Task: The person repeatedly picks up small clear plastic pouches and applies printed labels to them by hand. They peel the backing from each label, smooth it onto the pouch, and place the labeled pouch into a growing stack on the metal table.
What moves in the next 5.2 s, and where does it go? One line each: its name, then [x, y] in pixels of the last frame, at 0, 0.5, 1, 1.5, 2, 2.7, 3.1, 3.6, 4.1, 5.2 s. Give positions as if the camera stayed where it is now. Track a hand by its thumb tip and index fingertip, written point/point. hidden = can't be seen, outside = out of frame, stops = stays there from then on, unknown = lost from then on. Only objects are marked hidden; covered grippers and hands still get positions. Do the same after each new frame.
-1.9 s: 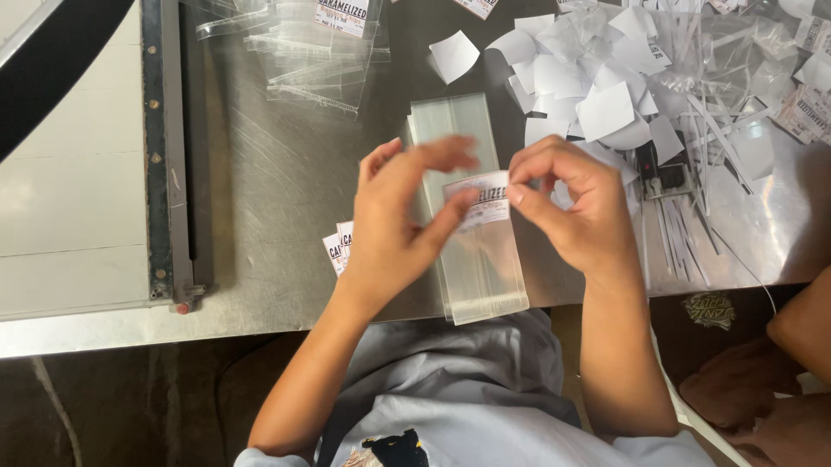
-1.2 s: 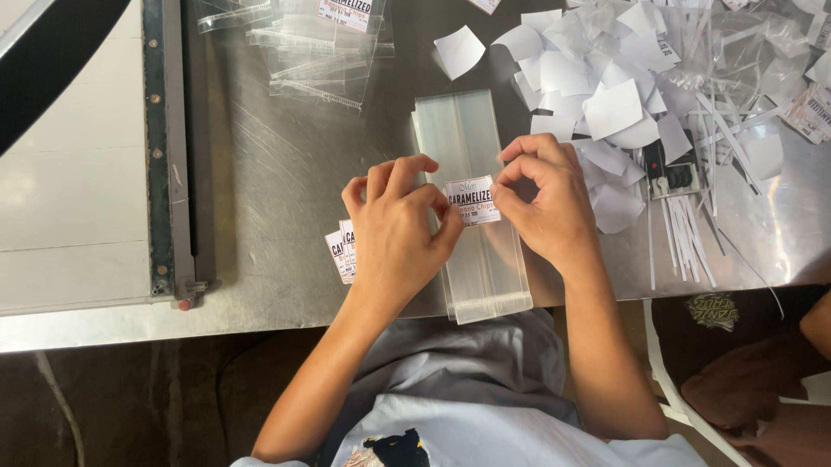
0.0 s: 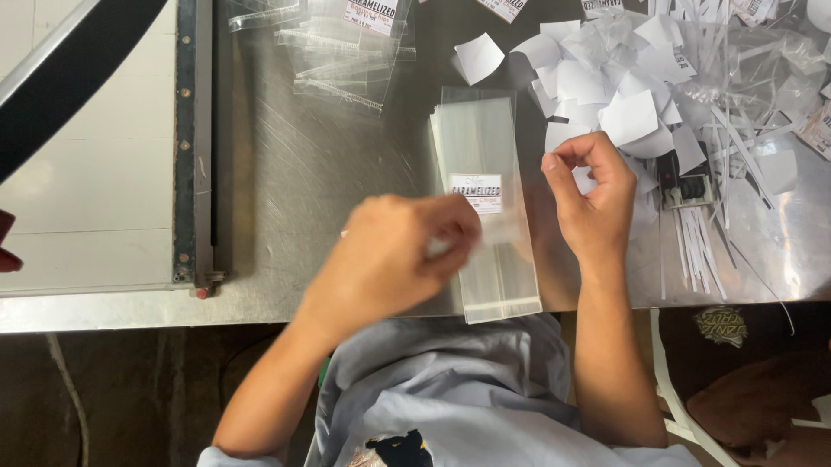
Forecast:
printed Caramelized label: [475, 193] [419, 62] outside stops
printed Caramelized label: hidden [376, 232] [376, 232] [376, 232] [375, 216] [453, 268] [461, 269] [486, 258] [517, 239] [490, 203]
clear plastic pouch: [480, 188] [392, 63] [352, 20] stops
white label backing paper: hidden hidden hidden hidden hidden hidden hidden [512, 261] [607, 213] hidden
left hand: [470, 244]/[467, 235] [353, 109]/[360, 90] [452, 100]/[449, 52] [450, 178]/[422, 135] [386, 221]/[375, 192] [474, 263]/[468, 253] [482, 264]/[479, 259] [490, 269]/[496, 267] [501, 218]/[505, 212] [475, 208]/[461, 205]
right hand: [545, 155]/[558, 159] [547, 160]/[560, 158] [497, 230]/[541, 137] [567, 171]/[528, 127] [570, 197]/[565, 150] [497, 266]/[492, 257] [502, 262]/[504, 255] [516, 268]/[513, 262] [575, 219]/[585, 195] [503, 189]/[521, 186]

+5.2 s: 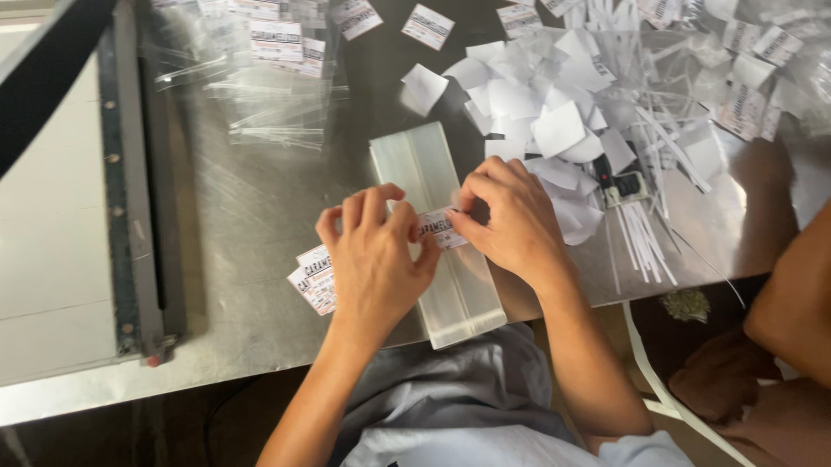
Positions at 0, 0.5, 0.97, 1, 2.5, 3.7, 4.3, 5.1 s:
printed Caramelized label: [439, 230] [437, 220] [420, 221] [416, 218] [210, 25] stops
printed Caramelized label: [322, 266] [322, 266] hidden hidden [385, 273] [433, 259] [405, 229] [373, 195]
clear plastic pouch: [438, 233] [438, 233] [418, 222] [389, 191] [197, 67] stops
white label backing paper: hidden hidden hidden hidden [411, 270] [506, 203] hidden hidden
left hand: [426, 235]/[412, 235] [483, 339]/[458, 285] [386, 238]/[396, 217] [338, 204]/[352, 185] [405, 259]/[401, 253] [400, 267]/[400, 265] [407, 214]/[398, 181] [366, 235]/[348, 213]

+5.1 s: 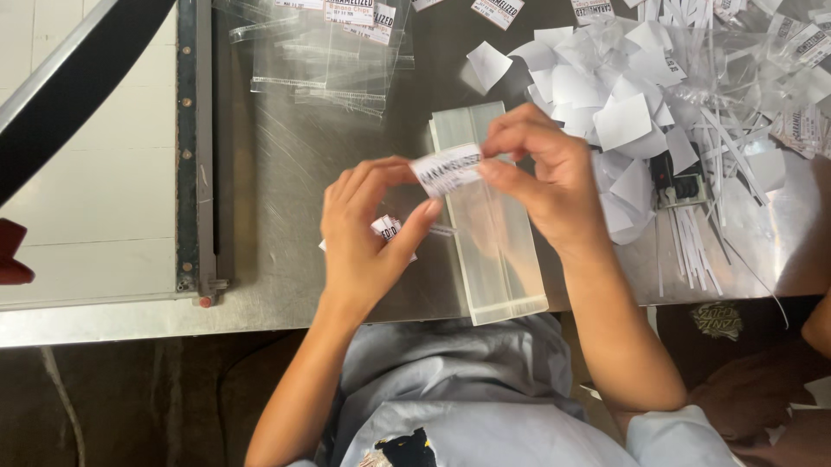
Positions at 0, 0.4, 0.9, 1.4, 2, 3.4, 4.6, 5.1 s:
printed Caramelized label: [448, 170] [497, 188] [489, 203] [486, 204] [486, 204] outside stops
printed Caramelized label: hidden hidden hidden [422, 217] [422, 217] [476, 226] [482, 233] [491, 238]
clear plastic pouch: [488, 213] [488, 213] [488, 213] [488, 213] [487, 209] [371, 2] stops
white label backing paper: hidden hidden hidden hidden hidden hidden [498, 232] [524, 218]
left hand: [432, 210]/[417, 186] [478, 201]/[467, 207] [479, 212]/[464, 225] [500, 281]/[485, 225] [466, 273]/[473, 243] [478, 231]/[476, 216] [487, 235]/[491, 222] [472, 228]/[477, 217]
right hand: [481, 176]/[485, 165] [515, 179]/[524, 178] [505, 191]/[516, 191] [514, 170]/[526, 167] [545, 153]/[550, 157] [501, 218]/[499, 212] [497, 231]/[504, 225] [602, 171]/[606, 170]

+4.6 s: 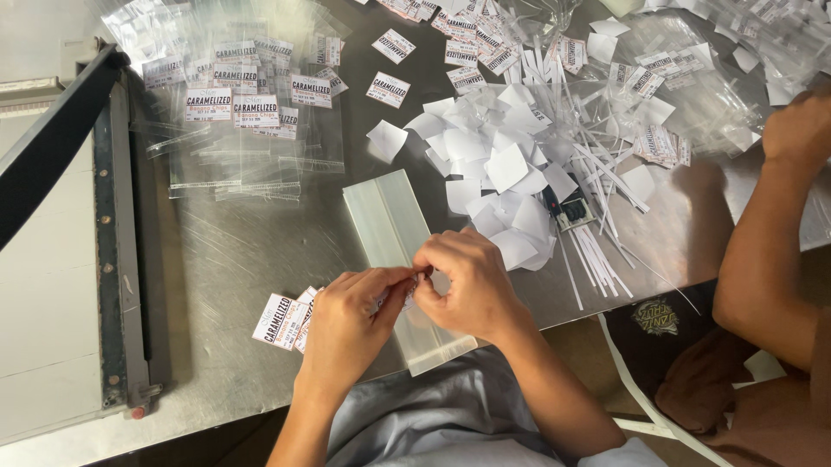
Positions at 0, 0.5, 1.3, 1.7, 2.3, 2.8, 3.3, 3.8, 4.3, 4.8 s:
printed Caramelized label: [405, 285] [409, 290] [416, 298] [413, 263] [419, 266] [421, 263] [403, 261] [218, 52] stops
printed Caramelized label: hidden hidden hidden hidden hidden hidden hidden hidden [318, 302] [379, 313]
clear plastic pouch: [408, 270] [408, 270] [408, 270] [408, 270] [408, 270] [408, 270] [402, 263] [216, 69] stops
white label backing paper: [421, 282] [443, 264] [475, 239] hidden hidden hidden hidden hidden hidden hidden
left hand: [410, 286]/[411, 274] [390, 285]/[389, 274] [399, 303]/[393, 297] [421, 268]/[407, 240] [410, 275]/[398, 287] [454, 354]/[424, 298] [362, 269]/[368, 257] [277, 233]/[255, 209] [324, 307]/[313, 291] [399, 307]/[388, 297]
right hand: [422, 280]/[426, 274] [503, 210]/[507, 208] [483, 227]/[480, 225] [440, 259]/[444, 254] [429, 246]/[441, 245] [440, 223]/[453, 223] [449, 215]/[461, 220] [450, 218]/[460, 220] [409, 273]/[412, 262] [417, 300]/[412, 299]

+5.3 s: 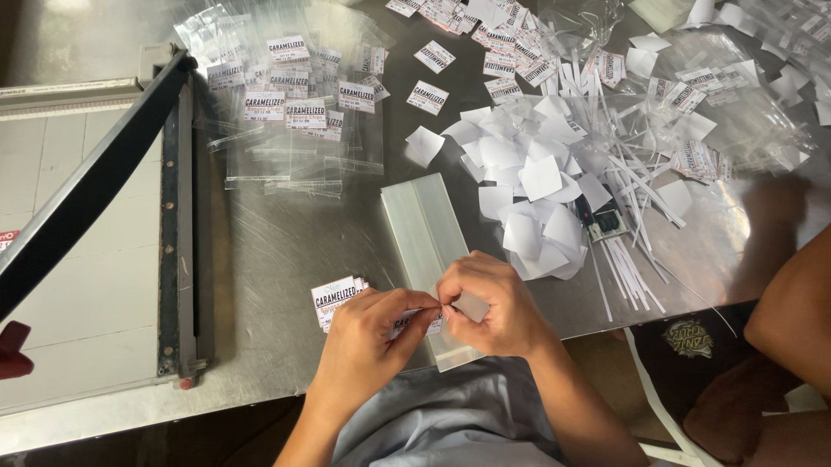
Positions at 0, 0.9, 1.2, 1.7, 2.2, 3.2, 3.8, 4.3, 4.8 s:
printed Caramelized label: [413, 322] [434, 293] [462, 254] [446, 264] [447, 265] [290, 91] stops
printed Caramelized label: [335, 300] [335, 300] [335, 300] [335, 300] [335, 300] [341, 298] [400, 309] [418, 316] [436, 305]
white label backing paper: [436, 319] [536, 256] hidden hidden hidden hidden hidden hidden hidden
left hand: [432, 315]/[429, 304] [426, 275]/[423, 270] [439, 265]/[425, 250] [436, 272]/[423, 281] [481, 373]/[456, 306] [359, 303]/[339, 265] [414, 299]/[408, 290] [435, 310]/[430, 304] [442, 312]/[445, 311]
right hand: [447, 308]/[450, 302] [510, 259]/[517, 238] [476, 256]/[483, 254] [453, 250]/[467, 248] [468, 233]/[482, 237] [471, 227]/[485, 236] [437, 296]/[430, 291] [446, 303]/[450, 297] [475, 287]/[469, 283]

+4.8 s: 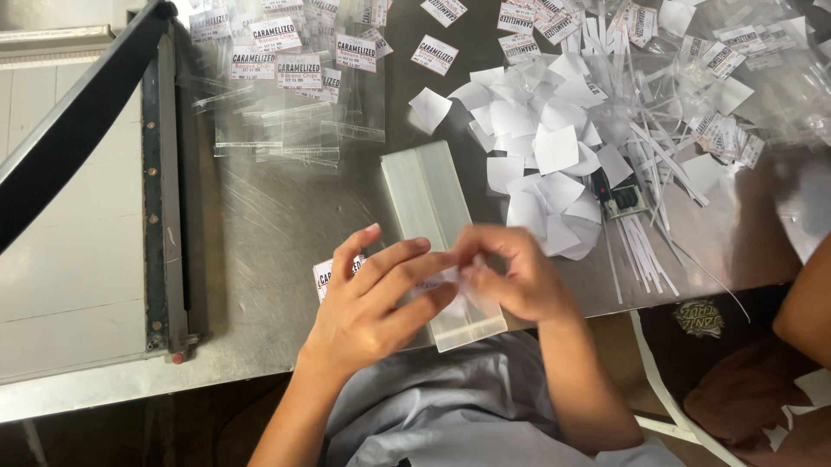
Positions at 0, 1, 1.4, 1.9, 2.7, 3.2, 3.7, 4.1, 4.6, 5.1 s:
printed Caramelized label: [435, 282] [452, 242] [451, 241] [435, 223] [417, 176] [336, 56] stops
printed Caramelized label: [335, 276] [335, 276] [335, 276] [335, 276] [335, 276] [338, 280] [354, 287] [382, 286] [405, 281] [432, 276]
clear plastic pouch: [443, 244] [443, 244] [443, 244] [435, 230] [418, 191] [329, 76] stops
white label backing paper: [456, 297] [608, 184] [608, 184] [608, 184] [608, 184] [608, 184] [608, 184] [608, 184] [608, 184] hidden
left hand: [441, 289]/[444, 288] [432, 244]/[422, 252] [451, 274]/[436, 242] [456, 308]/[448, 280] [351, 231]/[360, 212] [330, 217]/[312, 173] [386, 270]/[380, 258] [416, 270]/[410, 261] [426, 266]/[426, 254] [426, 274]/[429, 267]
right hand: [477, 261]/[471, 257] [457, 222]/[471, 225] [467, 210]/[482, 212] [486, 200]/[498, 199] [470, 207]/[482, 211] [363, 277]/[364, 251] [406, 266]/[401, 267] [435, 265]/[434, 261] [448, 258]/[445, 254] [537, 201]/[532, 192]

